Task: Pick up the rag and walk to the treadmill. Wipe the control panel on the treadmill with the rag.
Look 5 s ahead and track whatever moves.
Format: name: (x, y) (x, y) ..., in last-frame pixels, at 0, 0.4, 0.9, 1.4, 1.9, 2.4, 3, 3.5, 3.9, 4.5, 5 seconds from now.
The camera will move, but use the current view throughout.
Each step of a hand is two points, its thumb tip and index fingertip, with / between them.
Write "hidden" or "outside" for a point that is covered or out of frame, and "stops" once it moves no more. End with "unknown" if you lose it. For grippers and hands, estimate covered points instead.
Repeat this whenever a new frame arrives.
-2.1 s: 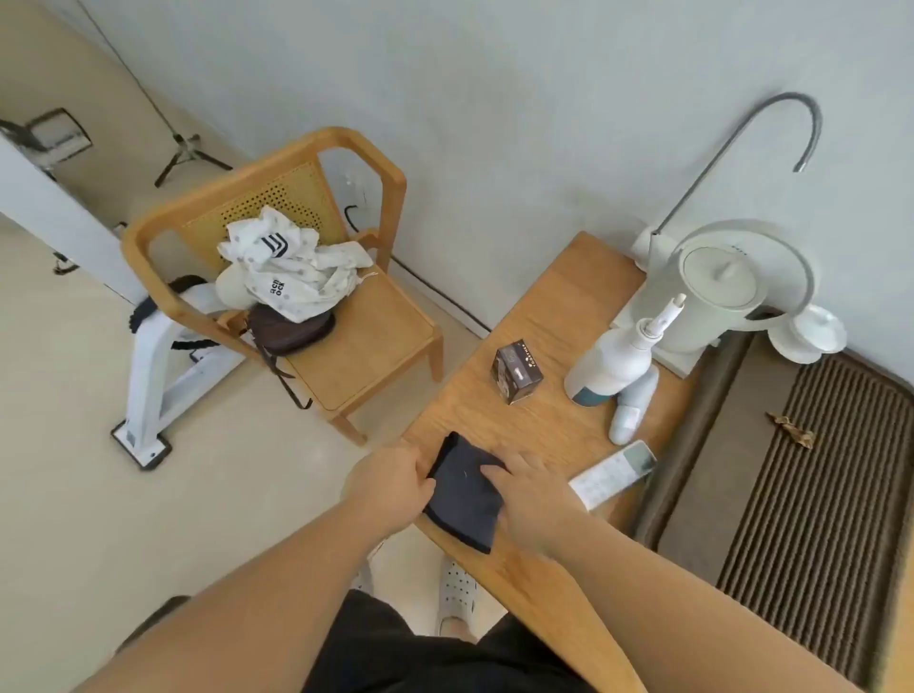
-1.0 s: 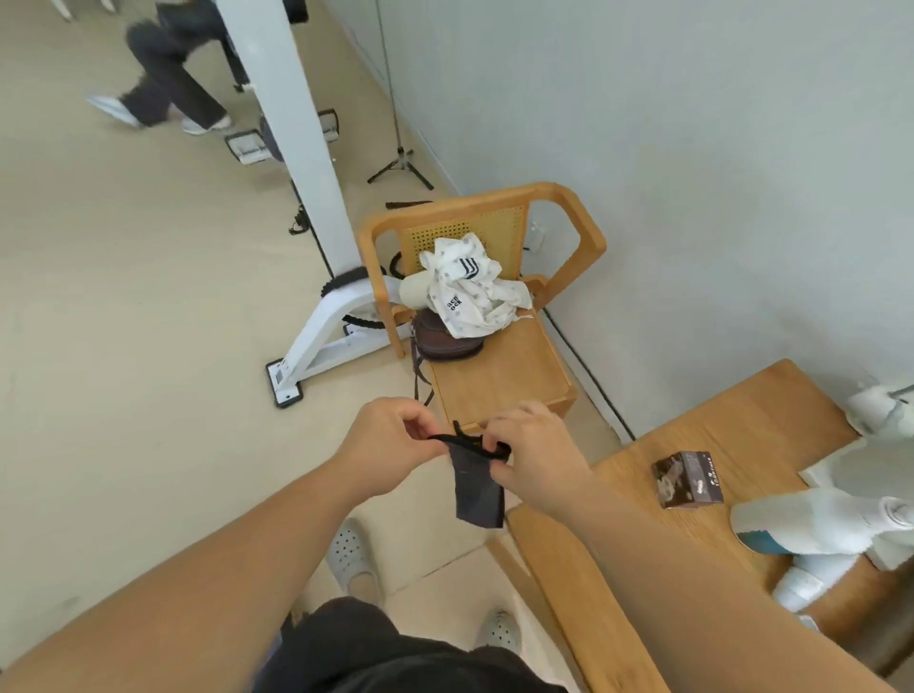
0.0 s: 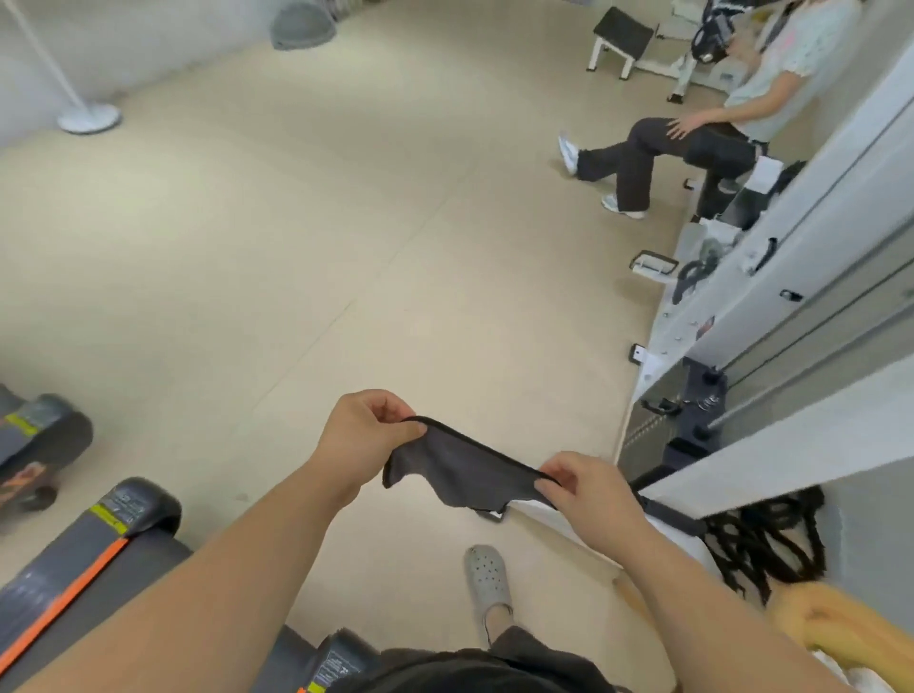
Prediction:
dark grey cleaning rag: (464, 469) (359, 345) (133, 313) outside outside hidden hidden hidden hidden hidden hidden
left hand: (418, 430)/(412, 428) (293, 352)/(286, 353) (50, 348)/(41, 349) outside outside unknown
right hand: (540, 486)/(542, 490) (422, 320)/(419, 319) (176, 261)/(170, 262) outside outside unknown

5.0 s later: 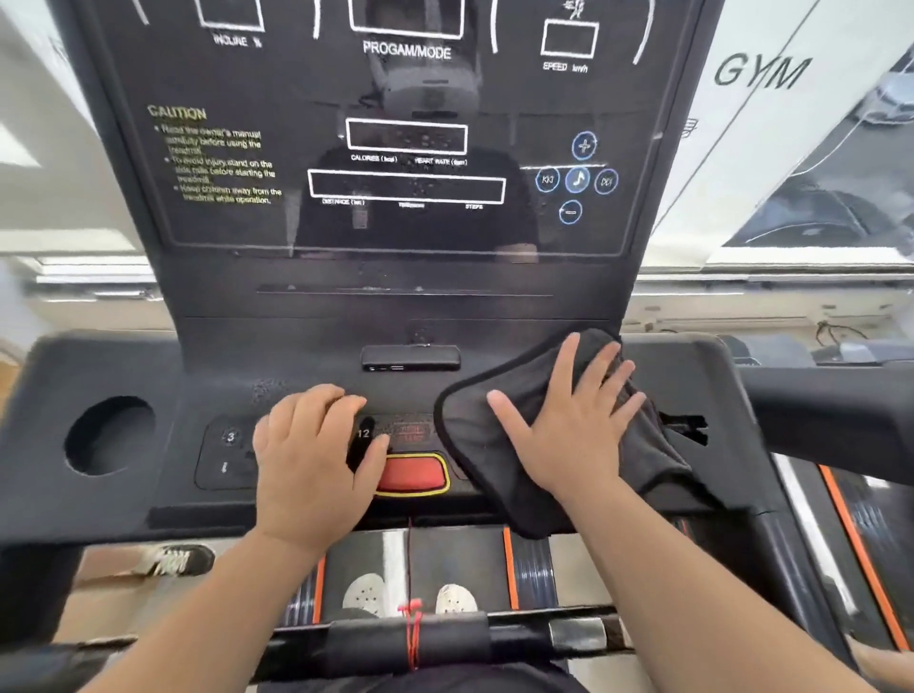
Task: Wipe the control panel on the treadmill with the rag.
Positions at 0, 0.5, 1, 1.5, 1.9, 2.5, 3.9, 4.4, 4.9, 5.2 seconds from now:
dark grey cleaning rag: (557, 429) (567, 440) (542, 429) (550, 417) (537, 417) (570, 434) (584, 410) (607, 427) (597, 460) (561, 436)
right hand: (496, 391)/(577, 337) (516, 461)/(520, 396) (472, 442)/(492, 362) (479, 431)/(504, 344) (499, 423)/(549, 355) (545, 455)/(551, 381) (514, 417)/(541, 341) (544, 428)/(560, 363) (545, 507)/(539, 440) (487, 444)/(523, 379)

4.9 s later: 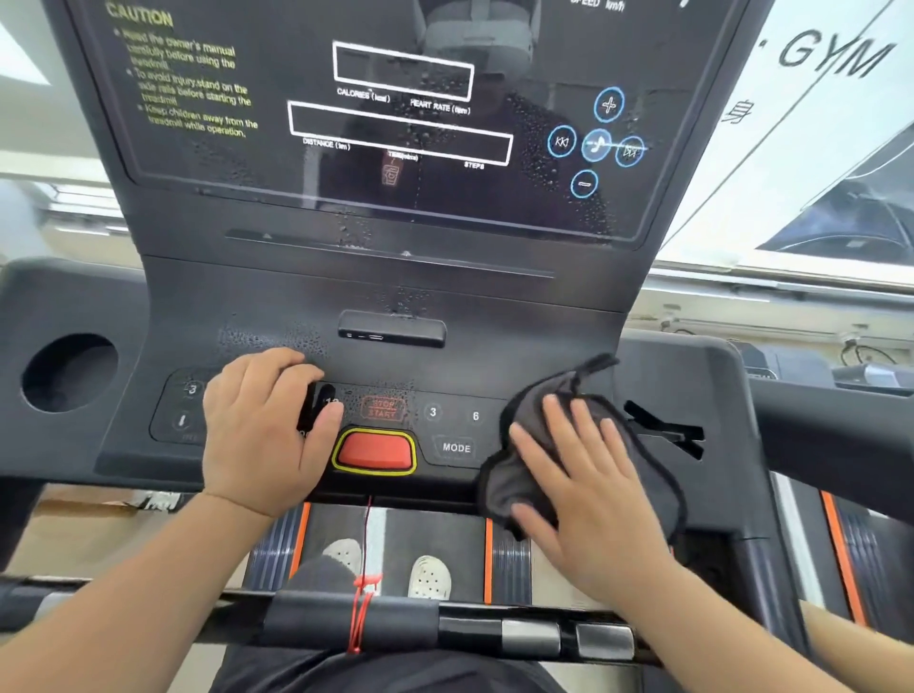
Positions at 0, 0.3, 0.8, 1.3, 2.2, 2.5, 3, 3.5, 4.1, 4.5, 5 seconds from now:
dark grey cleaning rag: (578, 460) (542, 430) (556, 457) (369, 447) (314, 428) (243, 381) (252, 419) (230, 389) (204, 384) (277, 385) (265, 430)
left hand: (331, 395)/(311, 377) (331, 397)/(314, 380) (253, 406)/(248, 375) (144, 374)/(153, 331) (115, 356)/(128, 312) (110, 350)/(129, 313) (78, 330)/(118, 307) (31, 311)/(97, 291) (3, 302)/(90, 298) (21, 304)/(101, 306) (40, 310)/(105, 305)
right hand: (515, 501)/(520, 431) (461, 429)/(512, 365) (488, 434)/(548, 383) (307, 466)/(357, 393) (241, 389)/(314, 345) (147, 353)/(209, 292) (158, 389)/(285, 358) (146, 449)/(156, 373) (111, 422)/(152, 343) (200, 383)/(276, 314) (191, 479)/(224, 393)

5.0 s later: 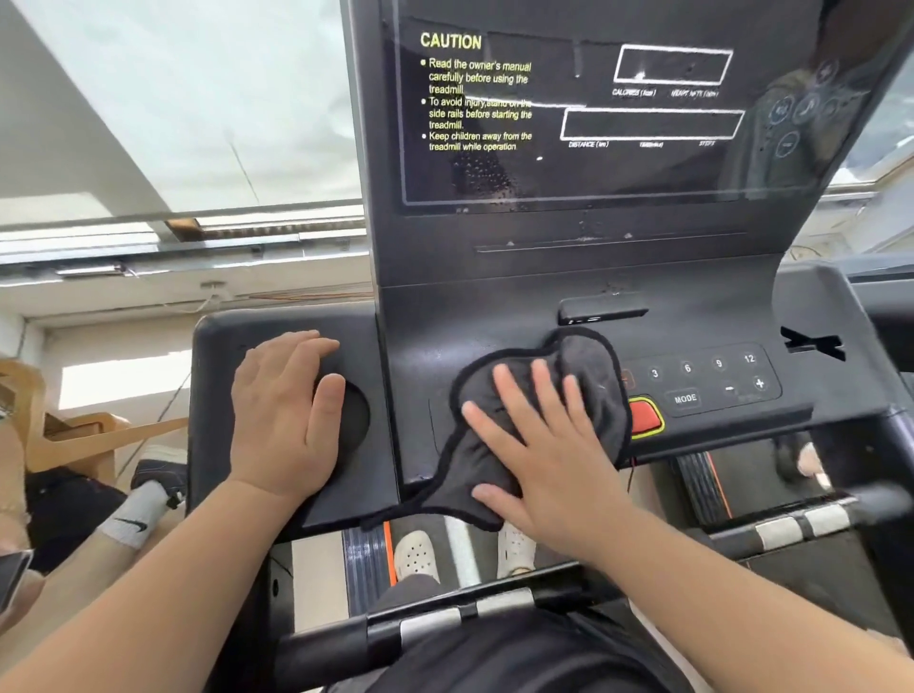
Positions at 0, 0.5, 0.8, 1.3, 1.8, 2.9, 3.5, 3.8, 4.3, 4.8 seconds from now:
dark grey cleaning rag: (531, 426) (495, 426) (551, 421) (529, 430) (491, 423) (469, 414) (479, 394) (499, 390) (535, 361) (516, 362)
left hand: (331, 363)/(331, 348) (349, 364)/(335, 344) (344, 366)/(336, 345) (343, 366)/(336, 343) (346, 368)/(335, 345) (333, 363)/(336, 345) (332, 362)/(336, 346) (342, 375)/(333, 331) (389, 300)/(391, 250) (372, 284)/(389, 242)
right hand: (476, 488)/(471, 404) (436, 513)/(413, 431) (489, 436)/(533, 358) (485, 466)/(462, 405) (428, 476)/(414, 394) (383, 445)/(393, 356) (398, 390)/(448, 300) (437, 365)/(496, 285) (441, 340)/(534, 277) (419, 385)/(466, 298)

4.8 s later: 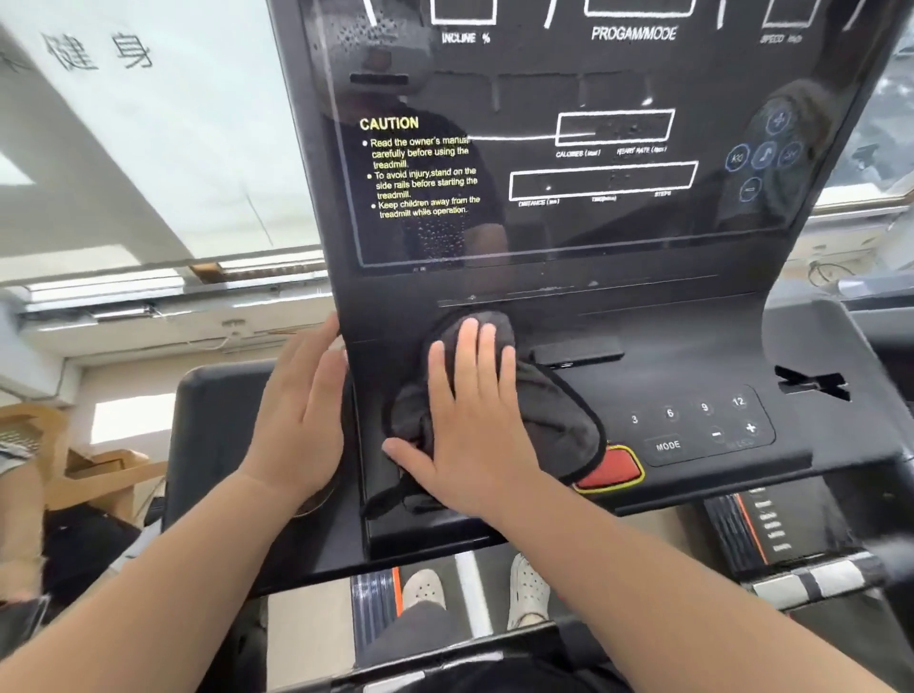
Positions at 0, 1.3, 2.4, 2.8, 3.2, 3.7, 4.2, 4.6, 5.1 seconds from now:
dark grey cleaning rag: (488, 412) (469, 336) (484, 219) outside (491, 193) (438, 94) outside (457, 128) (548, 9)
left hand: (328, 346)/(352, 301) (301, 265)/(313, 208) (256, 117)/(291, 80) (230, 120)/(282, 91) (225, 110)/(274, 74) (211, 127)/(239, 76) (253, 129)/(296, 102) (239, 124)/(290, 101) (215, 109)/(295, 97)
right hand: (389, 438)/(439, 348) (406, 313)/(491, 230) (410, 247)/(386, 143) (374, 4)/outside (428, 249)/(369, 153) (334, 142)/outside outside (332, 159)/outside outside

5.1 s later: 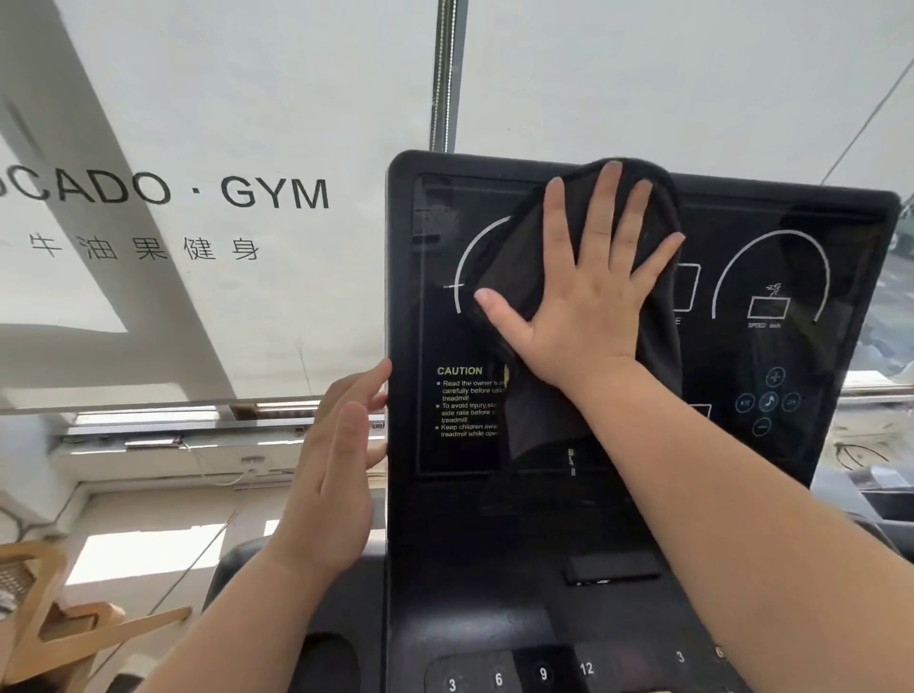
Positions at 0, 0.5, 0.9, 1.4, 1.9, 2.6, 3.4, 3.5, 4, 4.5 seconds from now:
dark grey cleaning rag: (583, 307) (550, 427) (635, 345) (591, 434) (589, 496) (631, 558) (773, 329) (746, 345) (810, 342) (743, 418)
left hand: (350, 396)/(393, 356) (418, 425)/(394, 378) (418, 423)/(389, 375) (411, 422)/(392, 377) (448, 436)/(398, 392) (555, 588)/(507, 516) (604, 501)/(552, 437) (624, 485)/(569, 422) (623, 478)/(578, 403) (626, 474)/(579, 403)
right hand: (482, 284)/(561, 186) (463, 451)/(478, 361) (552, 295)/(643, 228) (511, 450)/(527, 370) (506, 498)/(538, 419) (552, 587)/(558, 498) (680, 327)/(746, 223) (654, 357)/(699, 254) (738, 341)/(790, 253) (674, 442)/(687, 354)

